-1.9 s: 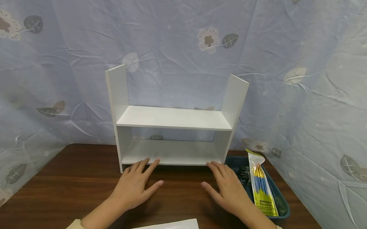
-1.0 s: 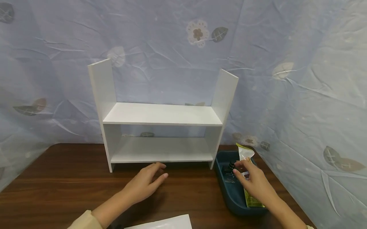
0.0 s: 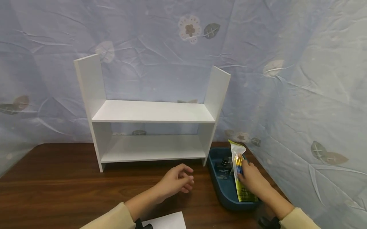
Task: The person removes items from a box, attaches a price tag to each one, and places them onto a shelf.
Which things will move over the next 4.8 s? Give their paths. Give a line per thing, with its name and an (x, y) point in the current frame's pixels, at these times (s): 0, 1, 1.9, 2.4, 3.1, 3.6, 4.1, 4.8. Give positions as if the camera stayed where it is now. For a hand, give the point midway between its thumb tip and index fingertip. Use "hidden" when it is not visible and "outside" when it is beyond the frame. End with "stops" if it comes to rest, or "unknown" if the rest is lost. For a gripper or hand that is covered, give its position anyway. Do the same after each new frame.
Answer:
yellow pack of artist paintbrushes: (240, 172) (236, 172) (238, 173) (237, 173) (238, 173) (241, 168) (242, 159) (218, 168)
left hand: (193, 174) (216, 180) (218, 182) (218, 182) (218, 182) (217, 182) (216, 184) (190, 193)
right hand: (239, 168) (236, 171) (239, 166) (238, 167) (239, 168) (242, 163) (243, 154) (221, 161)

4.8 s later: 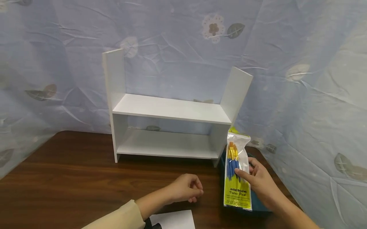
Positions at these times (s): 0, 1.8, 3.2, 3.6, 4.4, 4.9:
yellow pack of artist paintbrushes: (237, 170) (202, 183) (183, 193) (180, 195) (182, 200) (184, 201)
white sheet of blue-bordered labels: (172, 223) hidden (135, 181) (136, 165) (146, 167) (153, 172)
small blue-bordered price sticker: hidden hidden (143, 175) (142, 160) (152, 161) (158, 168)
right hand: (236, 164) (201, 177) (183, 189) (179, 192) (185, 193) (196, 178)

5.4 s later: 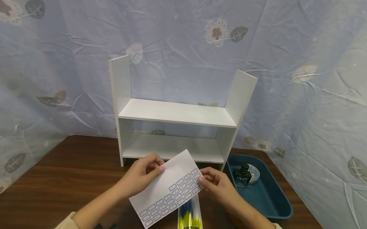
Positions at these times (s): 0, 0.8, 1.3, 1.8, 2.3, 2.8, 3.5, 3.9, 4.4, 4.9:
white sheet of blue-bordered labels: (168, 189) (176, 172) (176, 167) (174, 166) (176, 167) (174, 171) (172, 174) stops
small blue-bordered price sticker: (173, 187) (185, 171) (184, 167) (183, 168) (184, 167) (184, 170) (184, 173) stops
left hand: (164, 167) (159, 160) (165, 161) (164, 160) (166, 161) (167, 163) (168, 166) stops
right hand: (196, 175) (203, 167) (203, 165) (206, 162) (195, 167) (187, 170) (185, 172) stops

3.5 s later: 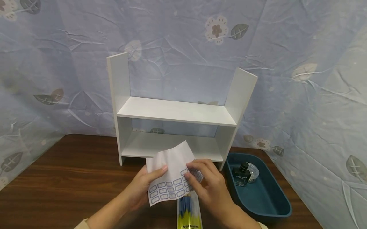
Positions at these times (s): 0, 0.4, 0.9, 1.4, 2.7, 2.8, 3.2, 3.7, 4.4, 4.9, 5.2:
white sheet of blue-bordered labels: (171, 173) (170, 174) (169, 176) (170, 175) (167, 174) (165, 176) (147, 186) (135, 197) (140, 206) stops
small blue-bordered price sticker: (184, 172) (184, 173) (184, 175) (185, 174) (188, 171) (188, 171) (189, 174) (193, 176) (193, 181) (190, 183) (189, 184)
left hand: (168, 165) (168, 166) (169, 166) (170, 165) (159, 164) (156, 165) (140, 174) (125, 184) (117, 185) (158, 185) (170, 190)
right hand: (185, 171) (183, 172) (184, 173) (185, 172) (190, 172) (191, 172) (192, 174) (195, 177) (196, 180) (194, 182) (192, 184)

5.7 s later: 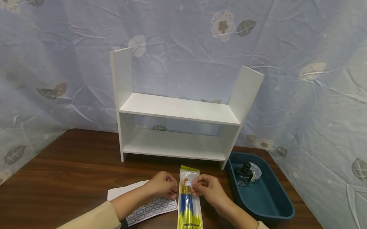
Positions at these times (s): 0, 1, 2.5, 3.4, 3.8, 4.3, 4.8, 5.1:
yellow pack of artist paintbrushes: (189, 202) (189, 201) (190, 201) (189, 197) (189, 196) (189, 194) (190, 192) (191, 186)
small blue-bordered price sticker: (189, 184) (188, 185) (189, 186) (189, 181) (188, 178) (188, 177) (190, 175) (191, 169)
left hand: (177, 185) (181, 185) (181, 184) (181, 178) (180, 175) (185, 185) (185, 181) (184, 174)
right hand: (192, 184) (191, 184) (193, 185) (195, 183) (194, 185) (196, 184) (199, 182) (200, 176)

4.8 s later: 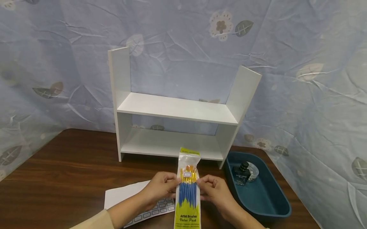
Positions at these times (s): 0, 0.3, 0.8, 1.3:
yellow pack of artist paintbrushes: (188, 191) (189, 185) (190, 161) (189, 134)
small blue-bordered price sticker: (188, 174) (189, 168) (190, 141) (189, 114)
left hand: (182, 181) (182, 173) (182, 148) (180, 125)
right hand: (197, 181) (198, 175) (200, 151) (199, 127)

